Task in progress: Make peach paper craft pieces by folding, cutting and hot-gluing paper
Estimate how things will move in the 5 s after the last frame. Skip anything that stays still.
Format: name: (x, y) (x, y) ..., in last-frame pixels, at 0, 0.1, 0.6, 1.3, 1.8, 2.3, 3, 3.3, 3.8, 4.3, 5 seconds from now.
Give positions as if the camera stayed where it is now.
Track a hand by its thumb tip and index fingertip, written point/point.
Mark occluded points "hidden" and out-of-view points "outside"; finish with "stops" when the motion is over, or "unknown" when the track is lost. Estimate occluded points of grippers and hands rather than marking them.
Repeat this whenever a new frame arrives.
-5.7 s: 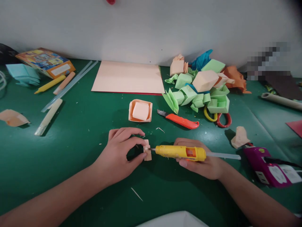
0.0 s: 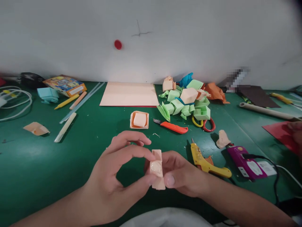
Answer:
small folded peach paper strip: (157, 169) (156, 167) (165, 134) (168, 129) (166, 132) (161, 140) (154, 140) (152, 140) (151, 143) stops
peach paper box with inner cube: (139, 120) (139, 120) (139, 120) (150, 134) (153, 141) (153, 146) stops
left hand: (149, 169)/(154, 160) (150, 169)/(152, 160) (135, 129)/(131, 109) (148, 143)/(151, 129) (152, 150)/(155, 135) (153, 154)/(156, 139) (154, 158)/(155, 140) stops
right hand: (166, 189)/(155, 182) (162, 184)/(155, 176) (166, 142)/(166, 140) (169, 136)/(169, 134) (170, 140)/(171, 138) (169, 143)/(163, 141) (164, 142)/(158, 141) (163, 144)/(157, 143) (165, 147)/(157, 147) stops

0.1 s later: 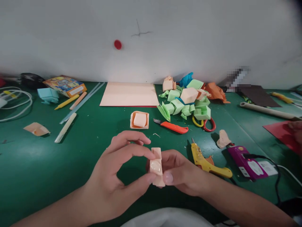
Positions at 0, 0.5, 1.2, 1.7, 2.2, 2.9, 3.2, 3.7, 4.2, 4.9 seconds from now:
small folded peach paper strip: (157, 167) (165, 134) (168, 129) (166, 132) (161, 140) (154, 140) (152, 140) (152, 143) stops
peach paper box with inner cube: (140, 120) (140, 120) (150, 134) (153, 141) (153, 146) stops
left hand: (150, 170)/(153, 160) (135, 129)/(131, 109) (148, 143)/(151, 129) (152, 150)/(155, 135) (153, 154)/(156, 139) (154, 158)/(155, 140) stops
right hand: (162, 184)/(155, 177) (166, 143)/(166, 140) (169, 136)/(170, 134) (170, 140)/(171, 138) (169, 143)/(163, 141) (164, 142)/(158, 141) (164, 144)/(157, 143) (165, 147)/(157, 147) stops

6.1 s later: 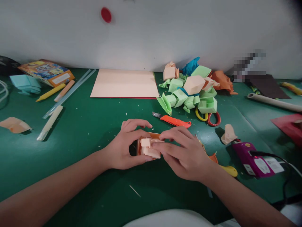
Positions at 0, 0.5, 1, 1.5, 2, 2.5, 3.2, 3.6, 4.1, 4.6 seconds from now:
small folded peach paper strip: (149, 143) (149, 143) (149, 143) (149, 143) (148, 141) (146, 134) (146, 138) (145, 140) stops
left hand: (153, 158)/(153, 139) (152, 158)/(153, 139) (152, 158)/(153, 139) (151, 158)/(154, 139) (152, 157)/(152, 139) (144, 149)/(148, 135) (148, 155)/(151, 140) (149, 158)/(153, 139) stops
right hand: (167, 148)/(155, 148) (166, 148)/(154, 148) (165, 148)/(154, 148) (165, 148)/(154, 148) (165, 148)/(153, 145) (167, 147)/(159, 129) (159, 155)/(151, 140) (156, 158)/(150, 145) stops

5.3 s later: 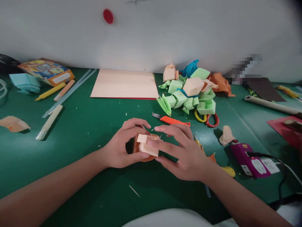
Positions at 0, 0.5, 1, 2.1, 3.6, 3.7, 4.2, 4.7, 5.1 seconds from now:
small folded peach paper strip: (146, 140) (152, 145) (156, 160) (158, 162) (157, 160) (157, 160) (156, 160) (157, 159) (151, 141)
peach paper box with inner cube: (147, 149) (147, 148) (154, 146) (158, 147) (156, 145) (156, 146) (156, 145) (155, 145) (149, 147)
left hand: (149, 156)/(151, 136) (150, 155)/(153, 136) (153, 155)/(154, 147) (154, 156)/(159, 149) (154, 156)/(159, 148) (154, 156)/(160, 147) (155, 156)/(160, 148) (154, 157)/(159, 144) (152, 151)/(150, 134)
right hand: (161, 153)/(150, 145) (161, 160)/(164, 119) (158, 165)/(161, 124) (162, 159)/(161, 127) (159, 158)/(157, 136) (159, 158)/(157, 137) (159, 159)/(157, 136) (160, 159)/(159, 133) (162, 157)/(164, 127)

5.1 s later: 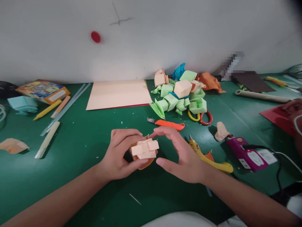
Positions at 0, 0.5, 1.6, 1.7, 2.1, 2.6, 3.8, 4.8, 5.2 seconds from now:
small folded peach paper strip: (145, 148) (147, 144) (156, 137) (156, 136) (158, 135) (159, 145) (155, 147) (153, 151) (161, 156)
peach paper box with inner cube: (144, 154) (143, 154) (141, 145) (141, 144) (144, 142) (140, 147) (144, 140) (151, 136) (152, 139)
left hand: (147, 157)/(144, 141) (145, 171)/(142, 133) (132, 149)/(136, 134) (131, 149)/(135, 133) (133, 145)/(131, 132) (132, 136)/(130, 137) (132, 136)/(139, 133) (144, 156)/(144, 131) (142, 153)/(145, 132)
right hand: (156, 161)/(155, 133) (155, 158)/(155, 131) (154, 153)/(153, 130) (154, 153)/(154, 130) (156, 150)/(155, 129) (150, 154)/(152, 130) (157, 149)/(152, 129) (153, 150)/(153, 127) (166, 154)/(154, 128)

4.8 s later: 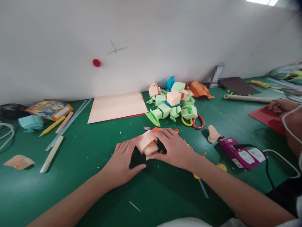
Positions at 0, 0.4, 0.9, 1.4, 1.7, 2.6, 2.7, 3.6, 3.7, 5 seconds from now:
small folded peach paper strip: (150, 157) (158, 161) (152, 157) (152, 158) (151, 158) (151, 160) (150, 160) (151, 164) (151, 164) (153, 162)
peach paper box with inner cube: (148, 143) (149, 146) (148, 146) (149, 148) (149, 147) (149, 148) (149, 148) (146, 153) (146, 154) (147, 151)
left hand: (143, 163)/(142, 139) (141, 161)/(142, 140) (141, 163)/(144, 144) (139, 161)/(144, 145) (144, 166)/(145, 144) (143, 162)/(145, 143) (143, 163)/(144, 142) (145, 165)/(143, 140) (145, 165)/(143, 141) (143, 162)/(142, 143)
right hand: (150, 157)/(149, 135) (162, 159)/(150, 136) (158, 152)/(149, 137) (157, 154)/(149, 134) (156, 154)/(149, 134) (156, 155)/(148, 136) (156, 155)/(148, 136) (155, 162)/(144, 142) (155, 162)/(144, 141) (156, 164)/(147, 146)

